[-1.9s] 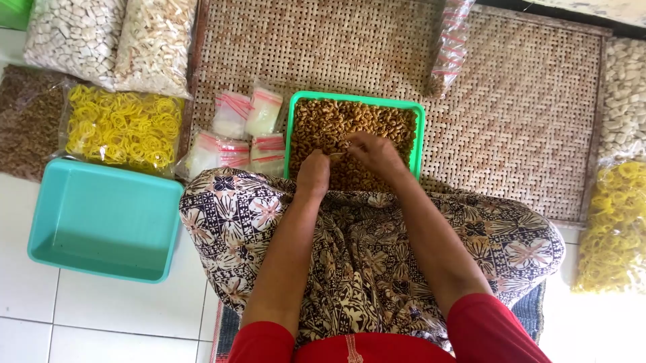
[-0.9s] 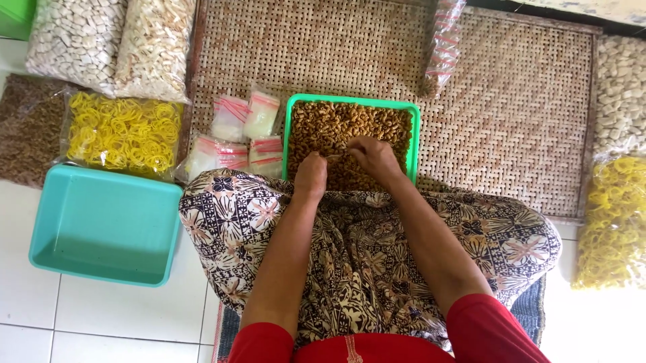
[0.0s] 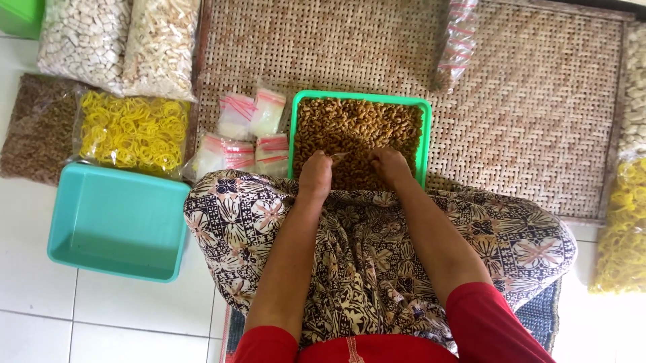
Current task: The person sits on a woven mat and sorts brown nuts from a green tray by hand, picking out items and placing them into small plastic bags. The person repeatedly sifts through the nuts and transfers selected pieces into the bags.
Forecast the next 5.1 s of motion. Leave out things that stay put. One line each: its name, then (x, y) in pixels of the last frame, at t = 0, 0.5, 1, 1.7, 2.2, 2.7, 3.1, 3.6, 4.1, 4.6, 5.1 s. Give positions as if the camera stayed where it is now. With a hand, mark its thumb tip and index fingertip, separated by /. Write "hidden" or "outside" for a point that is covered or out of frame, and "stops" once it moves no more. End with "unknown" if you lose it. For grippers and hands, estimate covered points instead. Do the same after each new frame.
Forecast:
right hand: (372, 162)/(372, 160) (350, 145)/(349, 138) (372, 167)/(370, 160) (346, 150)/(344, 142) (374, 168)/(372, 162) (353, 152)/(348, 146) (380, 162)/(383, 156) (377, 166)/(372, 160) (345, 148)/(344, 141) (372, 171)/(371, 166) (373, 173)/(373, 168)

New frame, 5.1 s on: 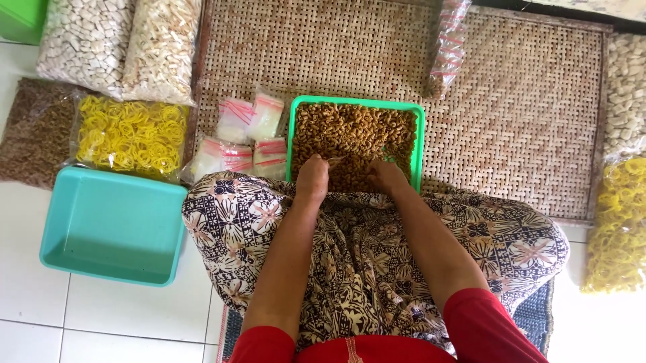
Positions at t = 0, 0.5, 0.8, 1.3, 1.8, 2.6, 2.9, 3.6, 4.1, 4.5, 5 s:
right hand: (368, 176)/(368, 172) (340, 159)/(337, 151) (390, 180)/(395, 177) (369, 173)/(368, 167) (371, 160)/(374, 155) (363, 159)/(360, 153) (360, 156)/(359, 149) (374, 172)/(374, 169) (356, 155)/(354, 148) (367, 173)/(366, 169) (367, 176)/(366, 172)

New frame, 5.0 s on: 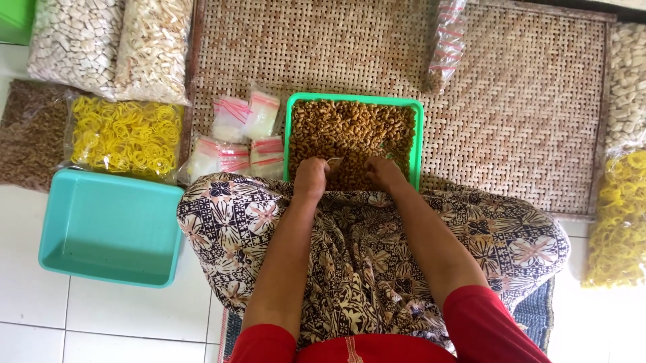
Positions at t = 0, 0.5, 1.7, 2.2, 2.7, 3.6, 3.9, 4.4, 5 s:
right hand: (368, 172)/(367, 168) (335, 160)/(334, 153) (334, 157)/(328, 151) (370, 175)/(372, 165) (369, 161)/(366, 158) (370, 173)/(369, 168) (367, 163)/(365, 159) (369, 156)/(369, 148) (372, 171)/(370, 168)

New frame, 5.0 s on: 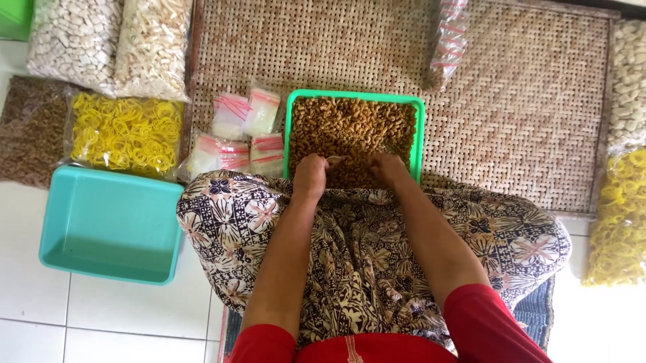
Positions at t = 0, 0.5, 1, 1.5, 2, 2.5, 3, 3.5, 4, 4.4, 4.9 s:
small clear zip bag of nuts: (334, 162) (332, 165) (333, 162) (332, 165) (327, 163) (329, 163) (329, 176) (333, 201) (339, 233) (339, 299) outside
left hand: (321, 171)/(325, 170) (321, 171)/(326, 170) (322, 168)/(326, 170) (320, 168)/(326, 171) (319, 167)/(323, 175) (317, 170)/(322, 171) (319, 170)/(323, 179) (323, 172)/(328, 177) (346, 156)/(342, 153) (348, 143)/(351, 139) (365, 131)/(381, 114)
right hand: (372, 170)/(371, 166) (340, 161)/(337, 151) (373, 171)/(373, 165) (360, 157)/(358, 150) (377, 166)/(381, 161) (374, 169)/(371, 164) (335, 159)/(330, 155) (342, 177)/(340, 172) (355, 163)/(353, 162) (368, 157)/(364, 155) (401, 142)/(396, 120)

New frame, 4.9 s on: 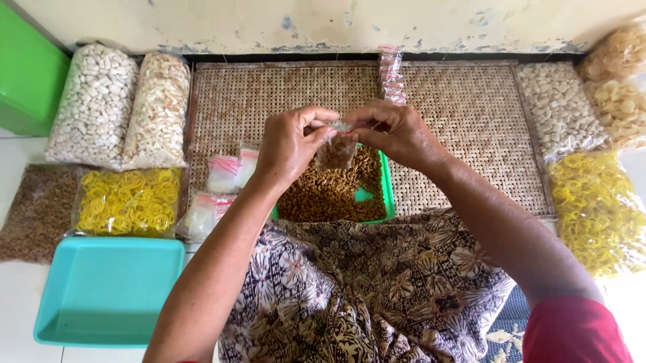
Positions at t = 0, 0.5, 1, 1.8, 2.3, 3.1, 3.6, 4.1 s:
small clear zip bag of nuts: (337, 147) (350, 129) (343, 133) (402, 111) (395, 128) stops
left hand: (328, 131)/(336, 117) (346, 116)/(349, 112) (338, 122)/(340, 120) (298, 120)/(301, 109) (277, 114)/(281, 110) (215, 69)/(202, 52) (190, 71)/(179, 55) (206, 79)/(188, 52)
right hand: (353, 133)/(346, 119) (358, 113)/(356, 110) (353, 122)/(355, 119) (412, 100)/(413, 104) (404, 117)/(406, 127) (270, 201)/(265, 196) (264, 206)/(254, 199) (249, 181)/(249, 178)

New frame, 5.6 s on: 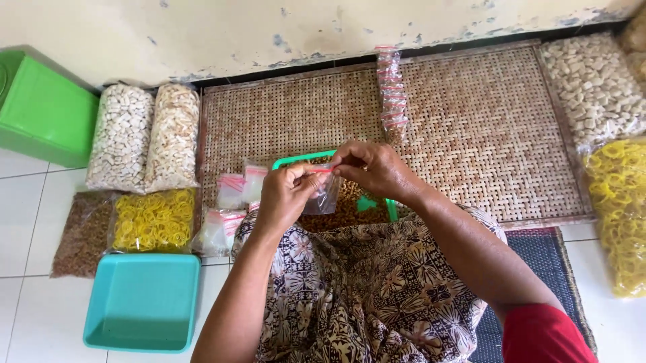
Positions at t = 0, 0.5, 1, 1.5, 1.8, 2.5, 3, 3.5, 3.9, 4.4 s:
empty clear zip bag with red strip: (321, 192) (340, 195) (330, 191) (322, 190) (322, 204) (318, 212) (320, 208) (313, 206) (319, 207) (306, 200)
left hand: (325, 177)/(322, 174) (347, 183)/(337, 177) (334, 180)/(326, 180) (325, 178)/(327, 177) (331, 183)/(322, 187) (331, 195)/(315, 196) (315, 195)/(314, 195) (303, 198)/(300, 178) (305, 206)/(306, 202) (298, 205)/(298, 206)
right hand: (338, 171)/(335, 162) (345, 170)/(336, 158) (341, 170)/(339, 164) (335, 172)/(332, 165) (330, 175)/(322, 171) (321, 189)/(309, 187) (321, 186)/(318, 184) (330, 193)/(327, 193) (321, 191)/(322, 192) (345, 200)/(341, 196)

